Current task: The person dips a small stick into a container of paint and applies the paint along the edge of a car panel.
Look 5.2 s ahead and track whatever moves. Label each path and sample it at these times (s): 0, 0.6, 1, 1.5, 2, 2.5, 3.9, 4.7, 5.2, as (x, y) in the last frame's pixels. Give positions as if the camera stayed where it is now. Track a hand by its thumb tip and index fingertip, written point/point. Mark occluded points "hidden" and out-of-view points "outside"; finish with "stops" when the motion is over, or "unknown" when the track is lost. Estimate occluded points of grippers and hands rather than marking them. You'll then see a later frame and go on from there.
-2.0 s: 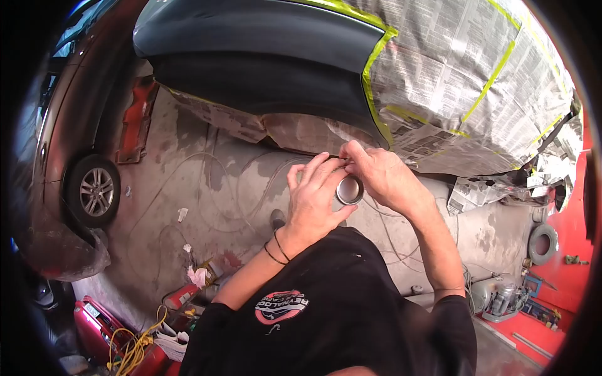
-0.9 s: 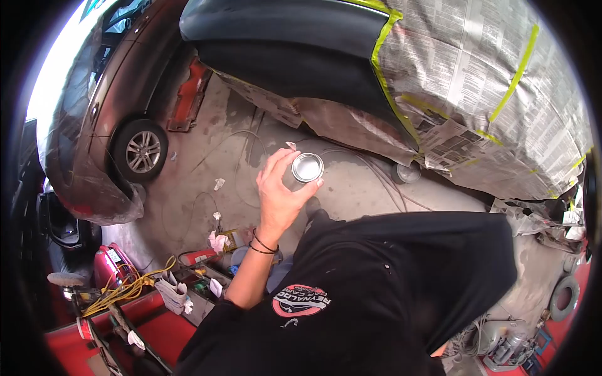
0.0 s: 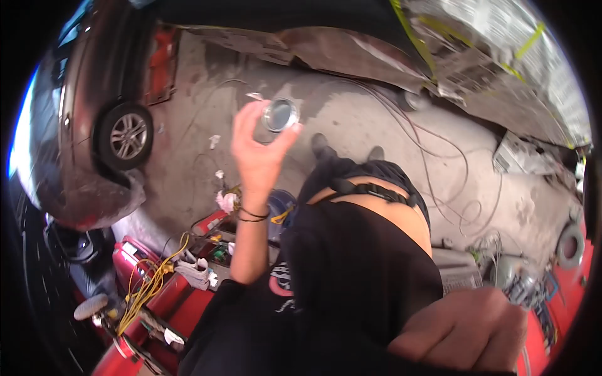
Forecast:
small metal paint can: (279, 117) (276, 119) (284, 120) (288, 114) (287, 100) (366, 61) (400, 6) (382, 9) (386, 16)
thin touch-up stick: (255, 96) (252, 100) (261, 98) (265, 95) (265, 78) (359, 31) outside outside (413, 3)
left hand: (290, 127)/(268, 103) (289, 131)/(264, 108) (297, 130)/(276, 107) (297, 125)/(281, 102) (302, 111)/(281, 84) (373, 81)/(360, 40) (414, 22)/outside (395, 24)/outside (396, 31)/(367, 7)
right hand: (522, 279)/(544, 265) (520, 311)/(547, 306) outside outside (455, 261)/(436, 264) (428, 217)/(417, 225) outside outside (416, 1)/outside

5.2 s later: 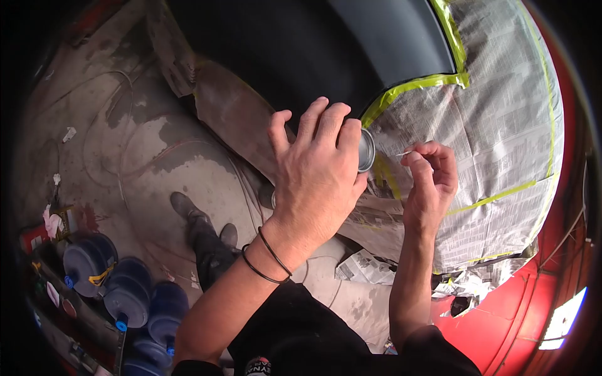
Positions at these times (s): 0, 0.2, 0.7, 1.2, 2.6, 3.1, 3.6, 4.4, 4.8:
small metal paint can: (364, 150) (368, 135) (361, 90) (364, 53) (298, 237) (220, 260) (224, 249) (312, 173) (307, 150)
thin touch-up stick: (405, 154) (414, 144) (401, 103) (415, 70) (339, 268) (259, 301) (259, 313) (358, 203) (348, 168)
left hand: (355, 172)/(358, 124) (359, 160)/(362, 109) (353, 118)/(352, 57) (355, 84)/(356, 20) (296, 265)/(305, 201) (220, 294)/(235, 224) (225, 281)/(244, 208) (309, 219)/(336, 126) (304, 194)/(326, 104)
right hand: (411, 155)/(417, 148) (422, 146)/(428, 137) (410, 104)/(419, 95) (418, 72)/(425, 64) (344, 278)/(341, 262) (267, 308)/(267, 294) (267, 319)/(266, 307) (380, 211)/(385, 200) (375, 187)/(383, 177)

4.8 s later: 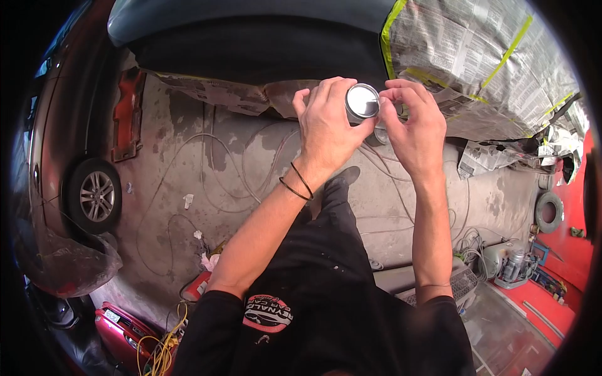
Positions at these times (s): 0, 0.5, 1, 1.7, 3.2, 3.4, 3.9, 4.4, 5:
small metal paint can: (361, 102) (355, 95) (314, 130) hidden (324, 132) (329, 130) (323, 139) (329, 142) (314, 139)
thin touch-up stick: (376, 101) (380, 85) (376, 12) (369, 12) (412, 55) (408, 43) (407, 35) (402, 32) (352, 42)
left hand: (372, 117)/(355, 84) (367, 110)/(349, 76) (324, 145)/(307, 113) unknown
right hand: (389, 101)/(390, 95) (390, 86)/(391, 82) (380, 14)/(383, 11) (372, 14)/(375, 11) (415, 58)/(417, 54) (411, 45)/(412, 41) (411, 40)/(412, 32) (405, 36)/(406, 28) (357, 45)/(360, 39)

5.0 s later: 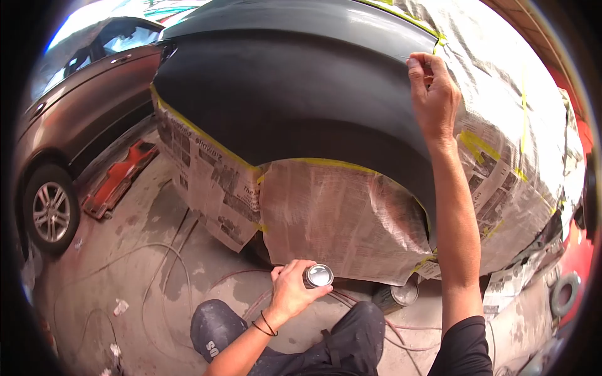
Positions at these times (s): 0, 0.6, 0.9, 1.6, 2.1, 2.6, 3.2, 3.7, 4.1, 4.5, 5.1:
small metal paint can: (318, 276) (282, 286) (275, 283) (268, 279) (263, 276) (263, 277) (265, 276) (265, 277) (263, 276) (263, 275) (263, 281)
thin touch-up stick: (406, 61) (384, 46) (382, 44) (381, 44) (382, 44) (382, 43) (371, 47) (372, 48) (371, 48) (372, 47) (412, 138)
left hand: (331, 290)/(314, 266) (287, 301)/(282, 274) (281, 299)/(276, 271) (274, 295)/(269, 267) (269, 292)/(264, 266) (270, 293)/(264, 266) (271, 292)/(265, 264) (272, 292)/(266, 265) (270, 292)/(264, 265) (269, 291)/(264, 264) (270, 295)/(263, 269)
right hand: (413, 61)/(414, 58) (387, 43)/(393, 50) (386, 43)/(392, 48) (385, 44)/(390, 49) (385, 44)/(391, 49) (385, 44)/(390, 49) (376, 47)/(380, 52) (375, 47)/(381, 52) (376, 48)/(381, 52) (376, 48)/(381, 52) (410, 145)/(409, 144)

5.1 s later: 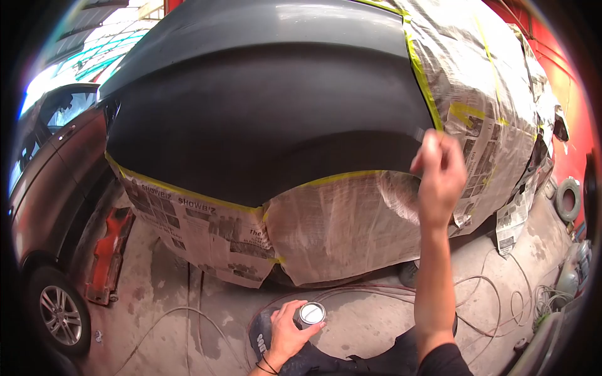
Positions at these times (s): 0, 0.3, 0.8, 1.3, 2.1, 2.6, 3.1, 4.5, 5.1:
small metal paint can: (309, 315) (307, 318) (312, 318) (316, 318) (303, 317) (286, 289) (285, 285) (296, 327) (295, 325)
thin touch-up stick: (422, 133) (361, 286) (354, 304) (353, 314) (340, 290) (294, 270) (289, 274) (256, 43) (256, 43)
left hand: (322, 324)/(304, 303) (320, 325)/(302, 307) (325, 325)/(307, 310) (328, 324)/(311, 308) (316, 322)/(298, 306) (299, 299)/(279, 276) (298, 294)/(277, 272) (310, 332)/(291, 318) (308, 330)/(289, 317)
right hand: (424, 142)/(420, 140) (364, 287)/(366, 285) (357, 308)/(357, 306) (356, 314)/(357, 312) (342, 290)/(344, 287) (302, 268)/(304, 262) (296, 272)/(297, 266) (259, 42)/(266, 48) (259, 43)/(267, 46)

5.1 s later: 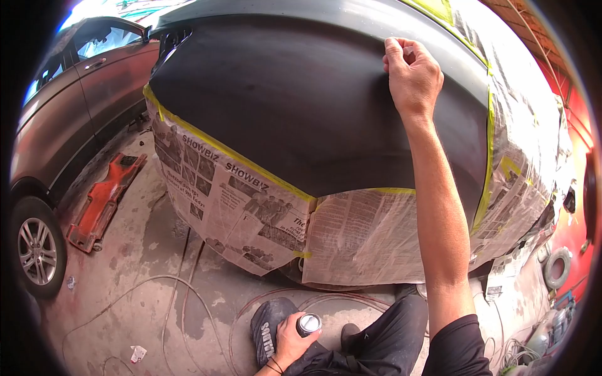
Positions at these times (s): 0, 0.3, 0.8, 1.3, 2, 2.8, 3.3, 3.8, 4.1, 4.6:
small metal paint can: (308, 324) (307, 325) (307, 325) (308, 329) (308, 328) (308, 328) (305, 325) (303, 322) (301, 319) (290, 304)
thin touch-up stick: (383, 39) (396, 41) (406, 44) (362, 30) (353, 22) (350, 23) (350, 25) (352, 27) (349, 52) (318, 168)
right hand: (389, 41)/(390, 47) (403, 43)/(402, 49) (412, 46)/(412, 51) (367, 32)/(370, 34) (360, 19)/(364, 20) (359, 22)/(360, 20) (359, 24)/(360, 22) (361, 24)/(364, 23) (357, 53)/(361, 51) (334, 171)/(337, 166)

